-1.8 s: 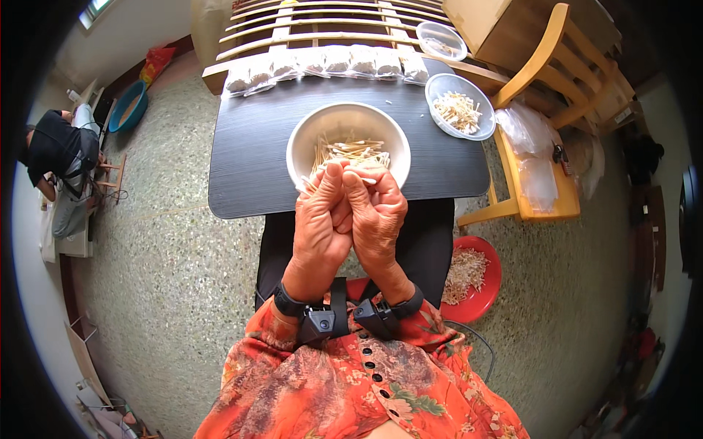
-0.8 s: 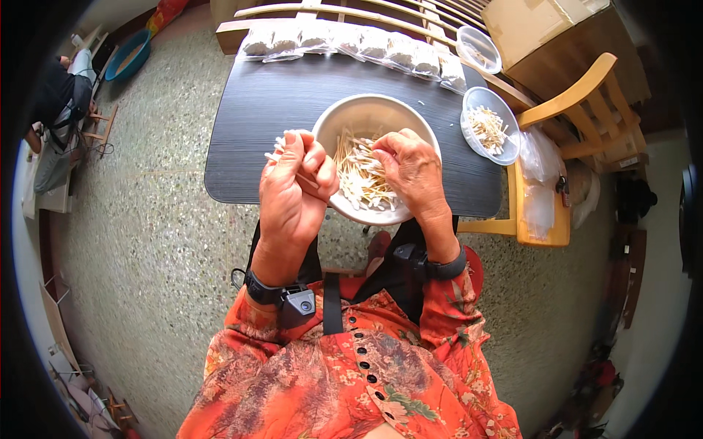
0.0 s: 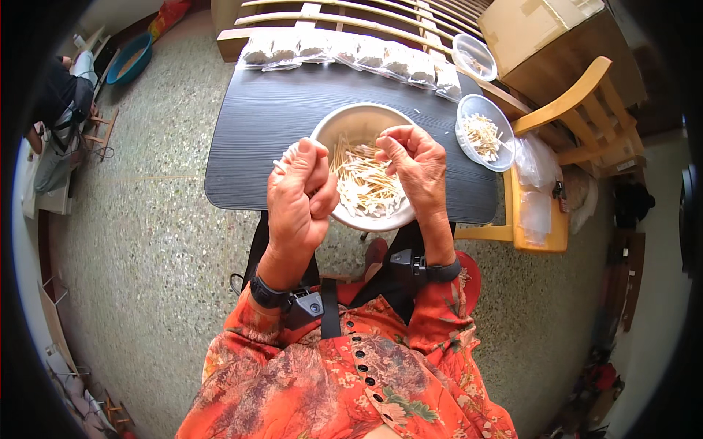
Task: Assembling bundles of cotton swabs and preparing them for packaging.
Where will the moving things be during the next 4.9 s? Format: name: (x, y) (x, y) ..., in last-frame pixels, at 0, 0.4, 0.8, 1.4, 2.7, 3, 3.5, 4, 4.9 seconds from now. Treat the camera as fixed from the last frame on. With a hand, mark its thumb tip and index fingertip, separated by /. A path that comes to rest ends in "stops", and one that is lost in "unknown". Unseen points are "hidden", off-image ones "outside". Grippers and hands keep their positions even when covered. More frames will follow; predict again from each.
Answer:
bundle of cotton swabs: (288, 160) (332, 188) (338, 195) (325, 196) (310, 182) (280, 167) (269, 173) (296, 170) (322, 200)
single cotton swab: (381, 154) (393, 159) (385, 176) (385, 182) (324, 178) hidden hidden hidden hidden
left hand: (302, 142)/(319, 155) (377, 179)/(366, 164) (378, 184)/(377, 171) (368, 183)/(373, 174) (303, 145)/(324, 158) (283, 144)/(306, 154) (276, 149)/(290, 171) (303, 153)/(318, 171) (369, 186)/(367, 170)
right hand: (384, 142)/(385, 141) (416, 150)/(408, 143) (409, 170)/(393, 171) (401, 185)/(394, 182) (433, 174)/(426, 175) (410, 173)/(411, 173) (355, 171)/(348, 165) (350, 169)/(350, 169) (405, 172)/(400, 166)

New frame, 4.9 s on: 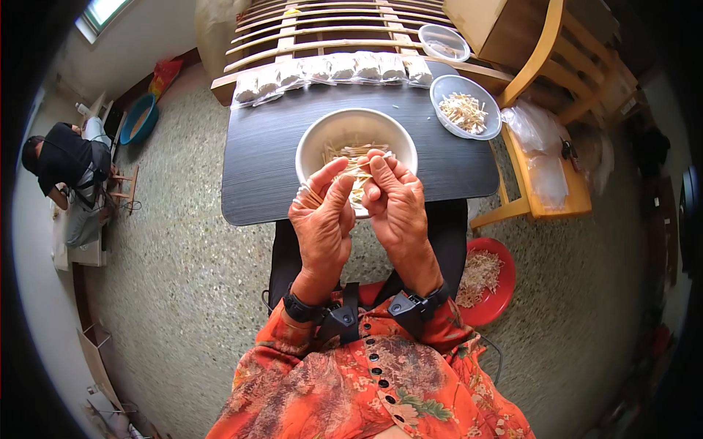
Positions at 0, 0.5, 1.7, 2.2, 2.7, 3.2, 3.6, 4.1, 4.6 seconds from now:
bundle of cotton swabs: (309, 198) (303, 196) (299, 189) (308, 193) (304, 194) (294, 189) (286, 190) (298, 191) (307, 181)
left hand: (345, 176)/(344, 164) (324, 174)/(332, 193) (331, 170)/(340, 166) (340, 178)/(351, 174) (333, 181)/(342, 178) (314, 178)/(329, 181) (302, 186)/(321, 187) (307, 181)/(332, 184) (303, 162)/(320, 181)
right hand: (377, 157)/(373, 154) (360, 174)/(359, 174) (375, 164)/(362, 163) (378, 173)/(364, 172) (364, 178)/(361, 191) (337, 178)/(339, 187) (321, 186)/(325, 180) (316, 200)/(327, 186) (347, 201)/(351, 182)

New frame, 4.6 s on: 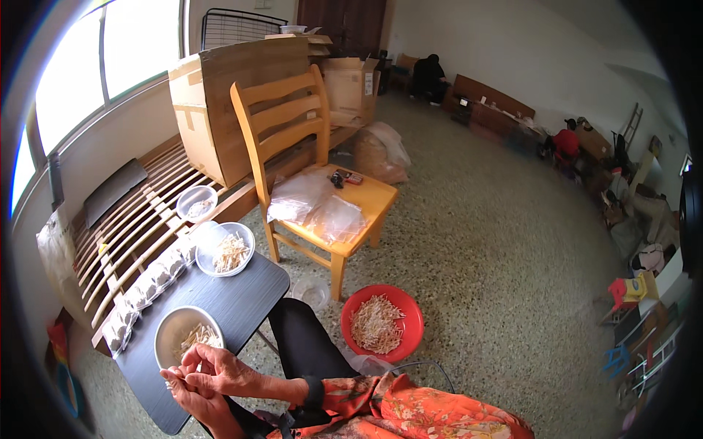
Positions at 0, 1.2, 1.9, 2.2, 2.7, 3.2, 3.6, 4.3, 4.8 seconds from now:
bundle of cotton swabs: (172, 381) (190, 335) hidden hidden hidden hidden hidden hidden hidden
left hand: (162, 372)/(178, 376) (184, 329)/(200, 345) (178, 302)/(197, 312) (182, 309)/(198, 318) (181, 314)/(198, 322) (183, 311)/(200, 318) (186, 314)/(202, 321) stops
right hand: (189, 379)/(188, 366) (355, 207)/(357, 206) (353, 187)/(361, 167) (350, 191)/(359, 175) (360, 195)/(355, 180) (360, 192)/(355, 181) (359, 191)/(356, 184) (347, 193)/(356, 181) (349, 193)/(356, 178)

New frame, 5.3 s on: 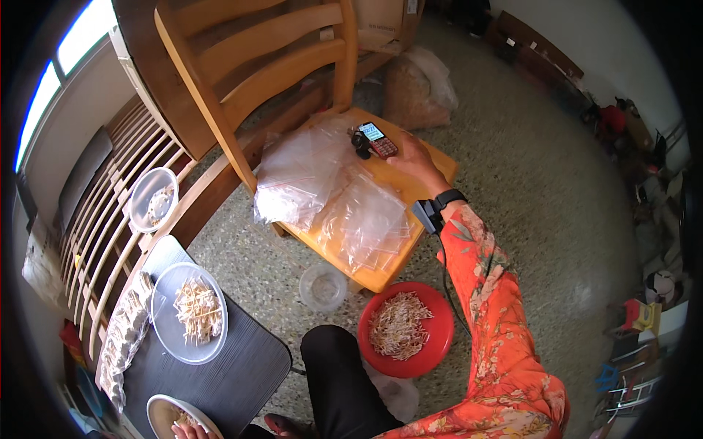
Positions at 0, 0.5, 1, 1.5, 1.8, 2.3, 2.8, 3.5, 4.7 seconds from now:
left hand: (173, 431)/outside outside outside outside outside outside outside outside outside
right hand: (391, 157)/(399, 131) (244, 399)/(226, 377) outside outside outside outside outside outside outside

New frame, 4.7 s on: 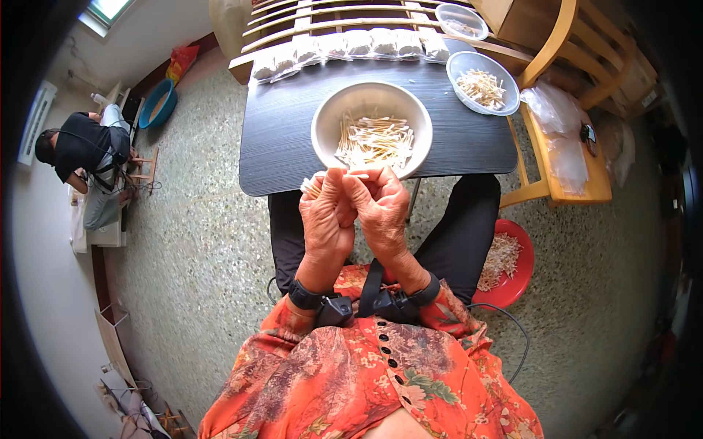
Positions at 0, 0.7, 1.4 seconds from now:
bundle of cotton swabs: (312, 188) (301, 183) (278, 176)
left hand: (328, 168)/(343, 173) (317, 170)/(332, 165) (283, 161)/(304, 150)
right hand: (351, 175)/(356, 180) (337, 176)/(339, 172) (321, 167)/(328, 173)

